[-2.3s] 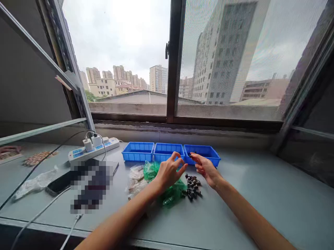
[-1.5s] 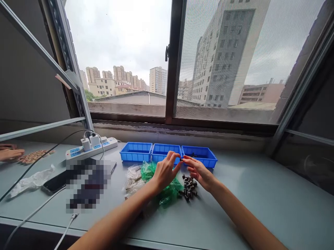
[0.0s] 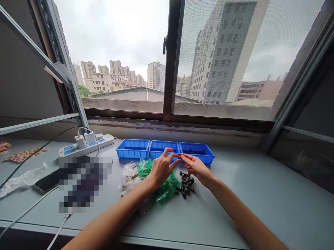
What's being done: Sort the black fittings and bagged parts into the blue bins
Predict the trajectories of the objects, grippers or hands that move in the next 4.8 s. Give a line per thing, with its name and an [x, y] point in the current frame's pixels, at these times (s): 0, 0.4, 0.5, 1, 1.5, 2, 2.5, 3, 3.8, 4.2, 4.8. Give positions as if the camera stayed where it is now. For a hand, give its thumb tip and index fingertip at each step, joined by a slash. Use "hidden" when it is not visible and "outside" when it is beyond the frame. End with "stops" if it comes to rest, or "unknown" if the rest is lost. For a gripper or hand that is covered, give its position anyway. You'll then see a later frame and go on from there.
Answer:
small black fitting: [180, 156] [194, 150] [192, 150] hidden hidden hidden hidden hidden hidden hidden hidden
small black fitting: hidden hidden hidden hidden hidden [183, 175] [181, 170] [178, 165] [178, 156] [177, 157] [191, 151]
left hand: [177, 159]/[175, 157] [176, 163]/[177, 166] [176, 162]/[177, 165] [176, 162]/[175, 164] [176, 163]/[175, 165] [177, 166]/[177, 168] [179, 164]/[177, 175] [179, 163]/[176, 176] [177, 155]/[177, 159] [176, 154]/[175, 158] [179, 159]/[176, 162]
right hand: [176, 156]/[177, 156] [191, 145]/[192, 149] [189, 147]/[192, 150] [178, 172]/[181, 173] [177, 193]/[178, 184] [186, 180]/[182, 178] [181, 175]/[177, 173] [177, 168]/[177, 169] [178, 157]/[177, 157] [176, 159]/[177, 160] [188, 150]/[190, 149]

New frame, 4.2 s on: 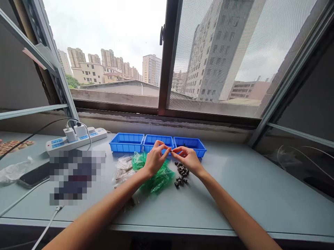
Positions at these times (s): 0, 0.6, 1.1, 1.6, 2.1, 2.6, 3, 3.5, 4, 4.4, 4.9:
small black fitting: [171, 151] [184, 145] hidden hidden hidden hidden hidden hidden hidden hidden hidden
small black fitting: hidden hidden hidden [175, 161] [174, 154] [172, 152] [172, 153] [172, 152] [172, 152] [180, 144] [188, 143]
left hand: [170, 148]/[169, 152] [173, 152]/[170, 155] [173, 158]/[170, 160] [175, 159]/[171, 161] [172, 159]/[171, 159] [173, 159]/[169, 157] [172, 155]/[173, 151] [172, 154]/[170, 152] [171, 156]/[170, 154] [171, 152]/[170, 148] [171, 154]/[171, 155]
right hand: [170, 152]/[171, 154] [182, 144]/[183, 144] [176, 157]/[175, 156] [175, 163]/[173, 160] [174, 155]/[173, 151] [170, 153]/[170, 151] [169, 154]/[170, 151] [171, 152]/[170, 149] [170, 154]/[171, 150] [179, 144]/[177, 144] [188, 139]/[185, 142]

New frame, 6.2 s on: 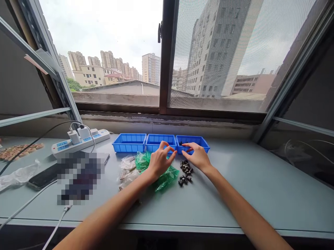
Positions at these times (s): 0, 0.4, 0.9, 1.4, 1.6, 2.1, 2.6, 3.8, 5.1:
small black fitting: hidden hidden hidden [177, 161] [176, 160] [176, 160] [175, 158] [176, 152] [175, 149]
right hand: [183, 151]/[181, 146] [180, 163]/[183, 160] [180, 166]/[180, 164] [179, 164]/[177, 163] [179, 163]/[176, 160] [178, 163]/[174, 160] [178, 163]/[173, 160] [175, 150]/[176, 147] [175, 150]/[174, 148]

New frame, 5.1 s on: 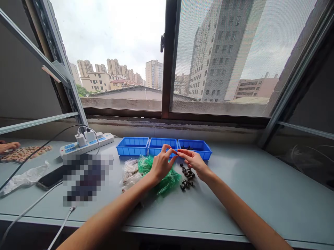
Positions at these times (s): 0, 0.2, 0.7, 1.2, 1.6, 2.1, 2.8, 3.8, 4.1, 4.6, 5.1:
small black fitting: [177, 153] [176, 153] [177, 151] [190, 146] hidden hidden hidden hidden hidden hidden hidden
small black fitting: hidden hidden hidden hidden hidden [180, 162] [179, 154] stops
right hand: [177, 153]/[176, 152] [175, 154]/[176, 153] [177, 152]/[175, 150] [187, 144]/[188, 144] [183, 151]/[183, 152] [181, 165]/[179, 164] [179, 155]/[177, 153] [178, 152]/[176, 153] [178, 152]/[174, 157] [177, 153]/[177, 154] [176, 154]/[175, 153]

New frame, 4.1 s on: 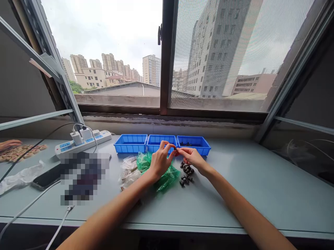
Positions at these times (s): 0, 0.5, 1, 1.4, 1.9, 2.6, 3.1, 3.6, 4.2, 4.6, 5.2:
small black fitting: [175, 149] [176, 150] [176, 151] [181, 145] [183, 144] [186, 144] hidden hidden hidden hidden hidden
left hand: [174, 151]/[174, 148] [176, 152]/[174, 149] [176, 154]/[174, 153] [176, 156]/[174, 158] stops
right hand: [177, 149]/[173, 154] [176, 149]/[176, 150] [175, 151]/[174, 150] [180, 144]/[178, 145] [182, 143]/[182, 145] [185, 143]/[184, 144] [185, 144]/[183, 141] [179, 163]/[179, 161] [183, 165]/[179, 163] [183, 165]/[179, 162] [180, 165]/[181, 163]

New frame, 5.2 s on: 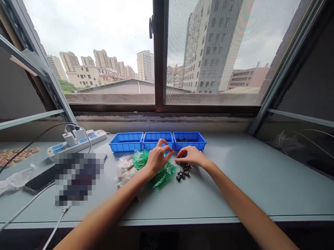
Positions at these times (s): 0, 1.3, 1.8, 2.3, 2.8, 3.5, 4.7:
small black fitting: [176, 159] [173, 147] [172, 148] [172, 145] [171, 147] [178, 139] hidden
left hand: [172, 152]/[171, 153] [173, 151]/[172, 145] [172, 149]/[170, 149] [171, 148]/[171, 146] [172, 150]/[171, 149] [172, 149]/[172, 149] [173, 152]/[171, 155]
right hand: [176, 161]/[177, 160] [172, 148]/[172, 145] [170, 150]/[170, 148] [172, 147]/[171, 146] [170, 147]/[171, 146] [179, 137]/[176, 139] [175, 153]/[175, 152]

